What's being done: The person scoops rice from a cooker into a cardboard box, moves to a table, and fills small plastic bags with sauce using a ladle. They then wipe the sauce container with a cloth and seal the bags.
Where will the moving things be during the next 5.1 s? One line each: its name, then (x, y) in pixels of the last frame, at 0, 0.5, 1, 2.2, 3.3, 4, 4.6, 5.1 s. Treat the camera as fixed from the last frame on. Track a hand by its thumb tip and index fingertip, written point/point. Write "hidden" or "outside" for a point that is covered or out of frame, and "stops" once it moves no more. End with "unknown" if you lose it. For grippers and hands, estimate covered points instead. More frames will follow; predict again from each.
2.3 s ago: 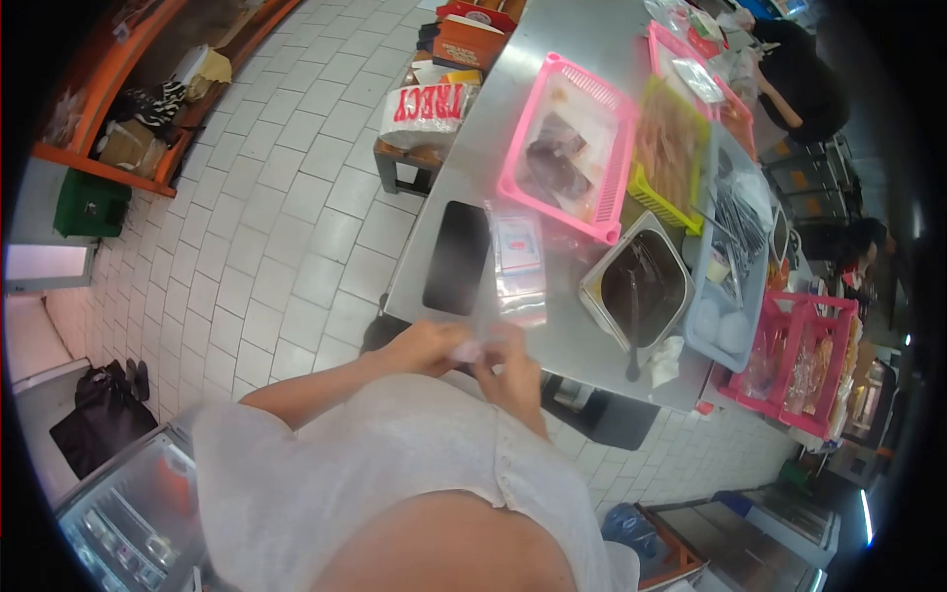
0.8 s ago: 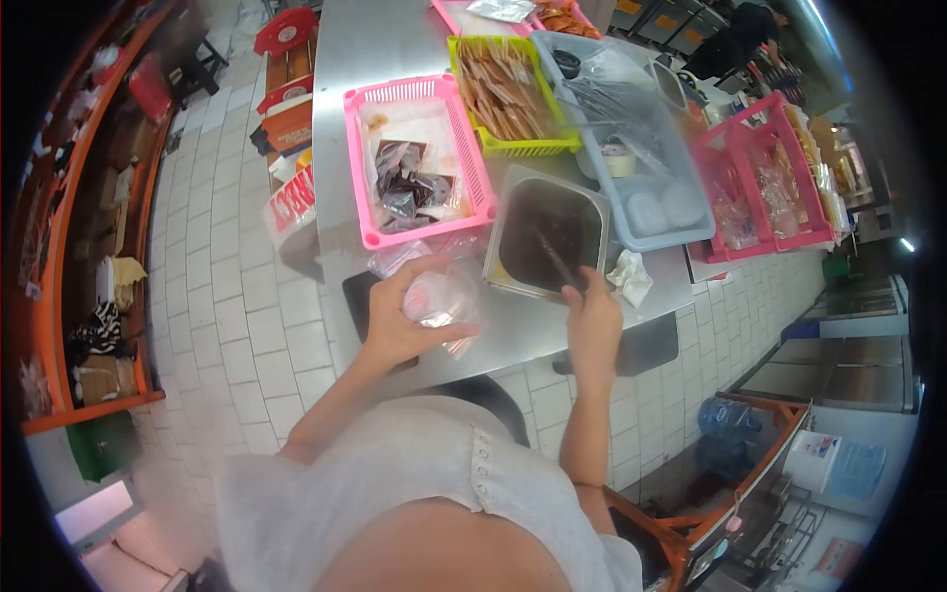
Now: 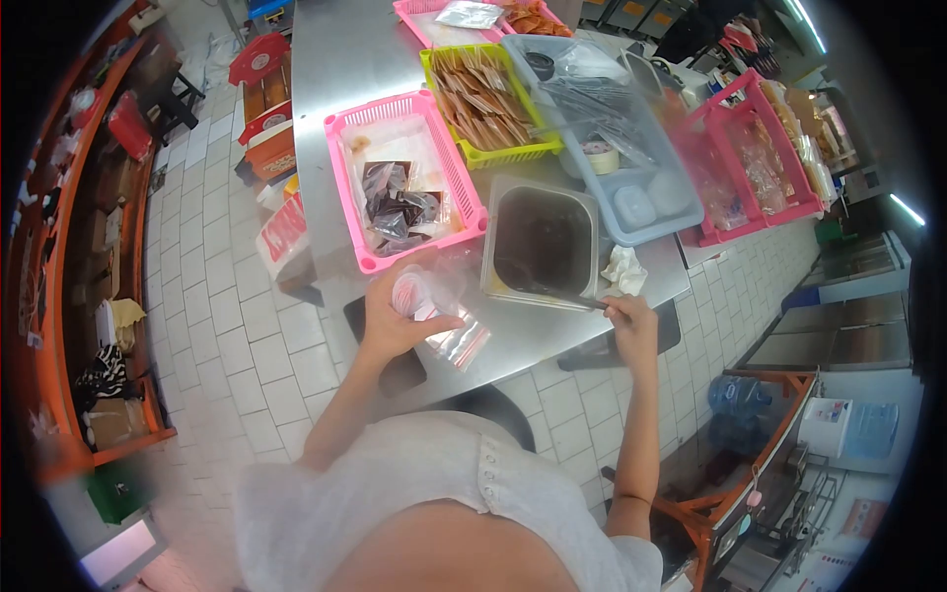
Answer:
black ladle: (562, 293) (550, 302) (635, 236) (648, 269) (519, 266) stops
crumpled white tissue: (623, 271) (623, 271) (623, 271) (623, 271) (623, 271) (623, 271) (619, 265) (598, 231)
small clear zip bag: (436, 290) (452, 275) (545, 235) (574, 230) (530, 267) (498, 262) (411, 212) hidden
left hand: (461, 321)/(436, 263) (476, 307)/(456, 252) (557, 268)/(543, 206) (588, 268)/(580, 201) (522, 262)/(525, 252) (467, 245)/(485, 227) (421, 226)/(406, 200) (470, 273)/(455, 248)
right hand: (610, 312)/(604, 299) (582, 341)/(575, 333) (661, 304)/(657, 290) (706, 335)/(712, 317) (543, 276)/(549, 256) (534, 271)/(543, 259) (620, 272)/(628, 263) (607, 245)/(614, 234)

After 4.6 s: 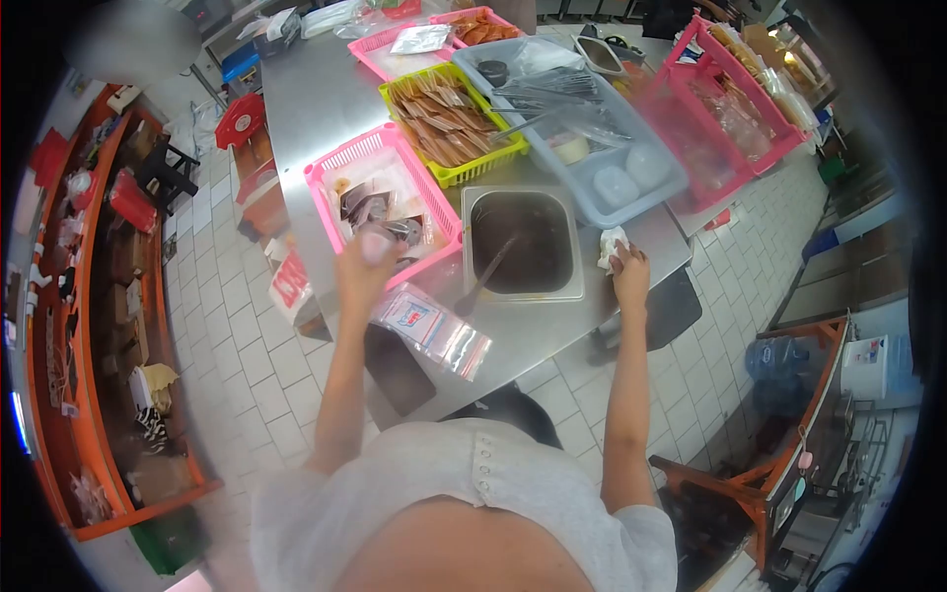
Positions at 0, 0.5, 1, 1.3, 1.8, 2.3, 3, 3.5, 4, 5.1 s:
black ladle: (490, 271) (490, 271) (484, 227) (481, 207) (477, 181) (471, 190) (474, 258) stops
crumpled white tissue: (611, 249) (563, 218) (452, 219) (458, 244) (481, 297) (603, 283) (573, 289) (502, 231) (498, 236) (511, 217)
left hand: (399, 251)/(381, 230) (448, 285)/(430, 265) (468, 178)/(456, 169) (473, 196)/(463, 189) (467, 198)/(457, 197) (461, 205)/(451, 204) (426, 261)/(418, 261) (455, 262)/(470, 238) (477, 229)/(484, 215) (493, 225)/(499, 202)
right hand: (613, 256)/(620, 245) (574, 230)/(579, 218) (469, 228)/(463, 208) (475, 252)/(462, 240) (496, 308)/(484, 301) (612, 293)/(603, 285) (596, 301)/(583, 275) (503, 256)/(515, 234) (516, 245)/(511, 240) (501, 229)/(506, 226)

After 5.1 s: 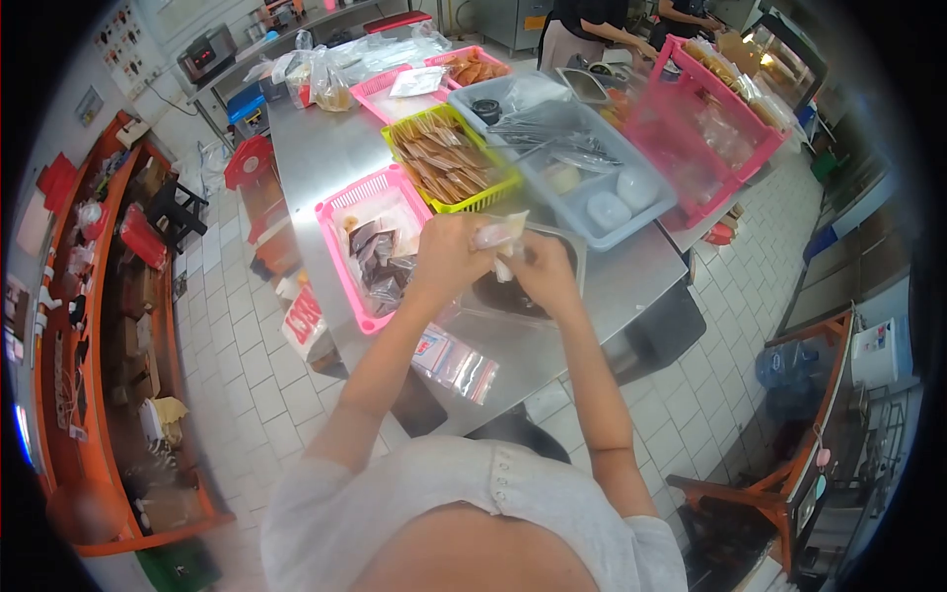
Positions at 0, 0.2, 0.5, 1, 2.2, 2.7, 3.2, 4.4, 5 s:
crumpled white tissue: (507, 244) (510, 265) (526, 284) (632, 278) (636, 285) (635, 269) (470, 315) (442, 300) (410, 308)
left hand: (492, 253)/(496, 231) (490, 256)/(491, 234) (492, 254)/(491, 239) (444, 281)/(428, 277) (397, 356)/(384, 345) (439, 331)/(424, 320) (448, 318)/(445, 289) (398, 339)/(394, 331) (424, 358)/(419, 351)
right hand: (499, 257)/(505, 254) (506, 275)/(512, 268) (533, 292)/(533, 284) (644, 292)/(646, 280) (640, 309)/(651, 291) (639, 285)/(635, 279) (494, 297)/(488, 295) (485, 284)/(484, 276) (433, 347)/(429, 340)

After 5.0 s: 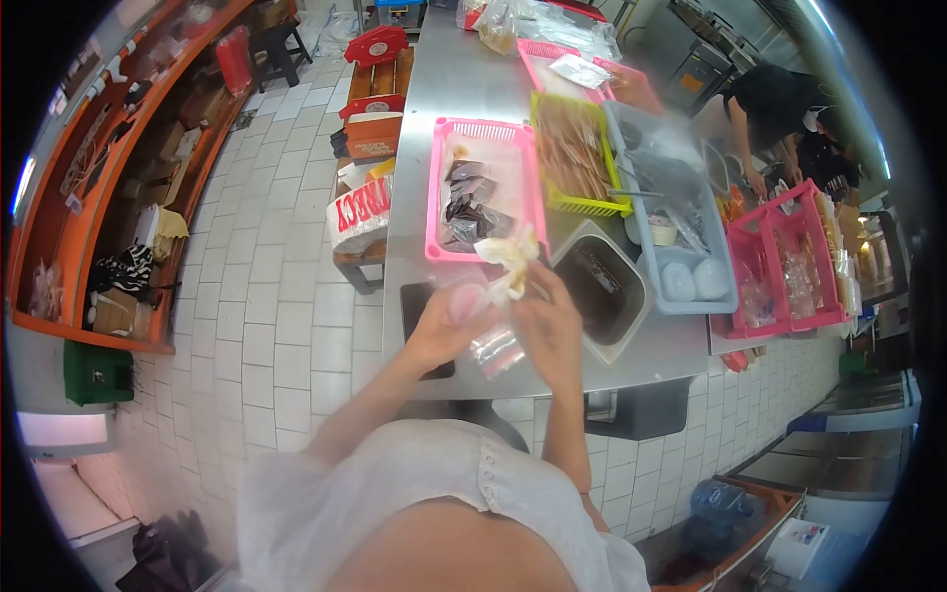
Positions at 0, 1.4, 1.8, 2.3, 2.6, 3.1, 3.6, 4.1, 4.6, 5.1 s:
crumpled white tissue: (512, 262) (540, 250) (587, 258) (656, 314) (648, 308) (624, 290) (581, 278) (564, 284) (635, 320) (663, 331)
left hand: (503, 314)/(498, 305) (546, 262)/(536, 241) (529, 249)/(511, 218) (637, 294)/(634, 276) (654, 296)/(649, 281) (632, 277)/(630, 260) (587, 253)/(588, 239) (588, 248)/(592, 234) (594, 252)/(589, 238) (504, 307)/(498, 292)
right hand: (512, 308)/(511, 300) (541, 271)/(543, 252) (602, 268)/(601, 255) (660, 316)/(665, 304) (652, 314)/(657, 301) (633, 291)/(633, 282) (584, 274)/(581, 265) (573, 280)/(579, 271) (648, 332)/(653, 327) (631, 373)/(649, 359)

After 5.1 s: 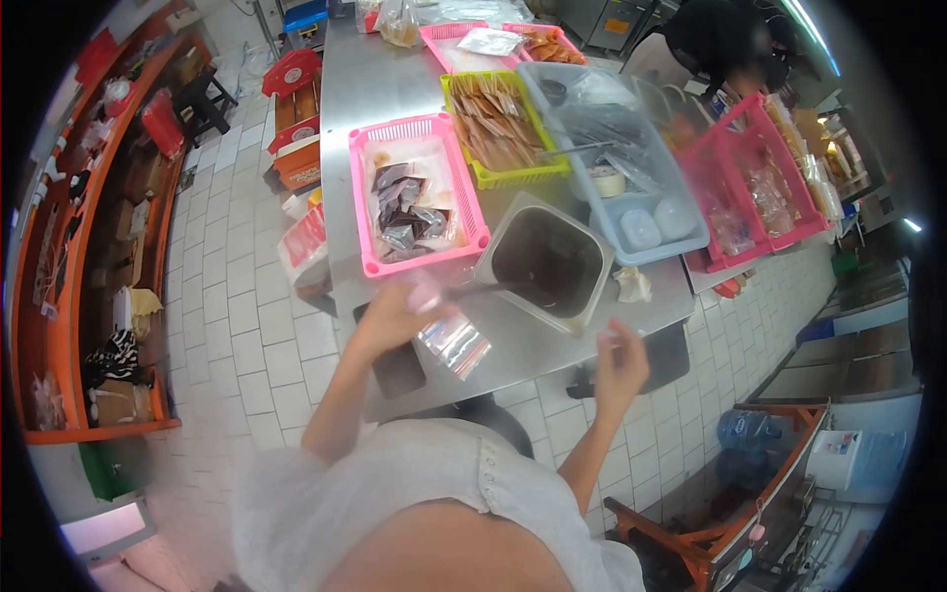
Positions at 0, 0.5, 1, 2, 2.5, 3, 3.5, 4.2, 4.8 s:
small clear zip bag: hidden hidden hidden (527, 373) (436, 315) (458, 341) (484, 340) (486, 343) (500, 348)
left hand: (447, 308)/(441, 293) (429, 341)/(415, 322) (467, 268)/(465, 261) (541, 367)/(550, 365) (413, 313)/(415, 294) (461, 340)/(462, 338) (477, 365)/(474, 346) (481, 364)/(481, 334) (501, 366)/(506, 316)
right hand: (602, 340)/(618, 321) (501, 290)/(464, 278) (502, 303)/(482, 296) (554, 381)/(566, 374) (483, 329)/(483, 323) (470, 342)/(480, 328) (488, 358)/(491, 348) (504, 357)/(499, 337) (532, 358)/(543, 342)

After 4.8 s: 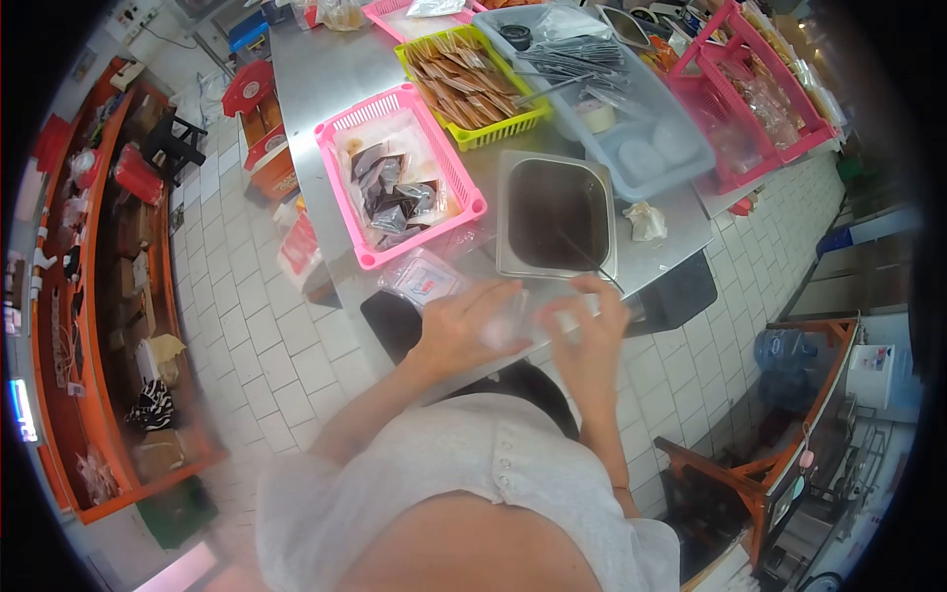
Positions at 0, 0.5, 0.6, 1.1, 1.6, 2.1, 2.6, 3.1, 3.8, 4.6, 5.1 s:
black ladle: (589, 259) (582, 223) (576, 220) (589, 228) (578, 268) (590, 277) (657, 187) (668, 208) (659, 227) (587, 243) (587, 243)
small clear zip bag: (513, 318) (469, 287) (465, 285) (458, 274) (452, 270) (467, 250) (551, 200) (566, 201) (567, 202) (537, 237) (489, 282)
left hand: (519, 336)/(513, 283) (495, 315)/(472, 258) (492, 312)/(468, 255) (483, 301)/(455, 240) (481, 296)/(448, 234) (498, 278)/(465, 214) (577, 230)/(556, 166) (596, 240)/(578, 166) (592, 236)/(569, 163) (547, 260)/(534, 220) (468, 283)/(475, 258)
right hand: (550, 322)/(558, 303) (608, 235)/(609, 228) (604, 231)/(602, 223) (634, 239)/(635, 234) (625, 282)/(624, 282) (612, 298)/(607, 295) (698, 255)/(690, 245) (724, 272)/(719, 268) (728, 289)/(733, 283) (551, 265)/(566, 233) (494, 276)/(502, 269)

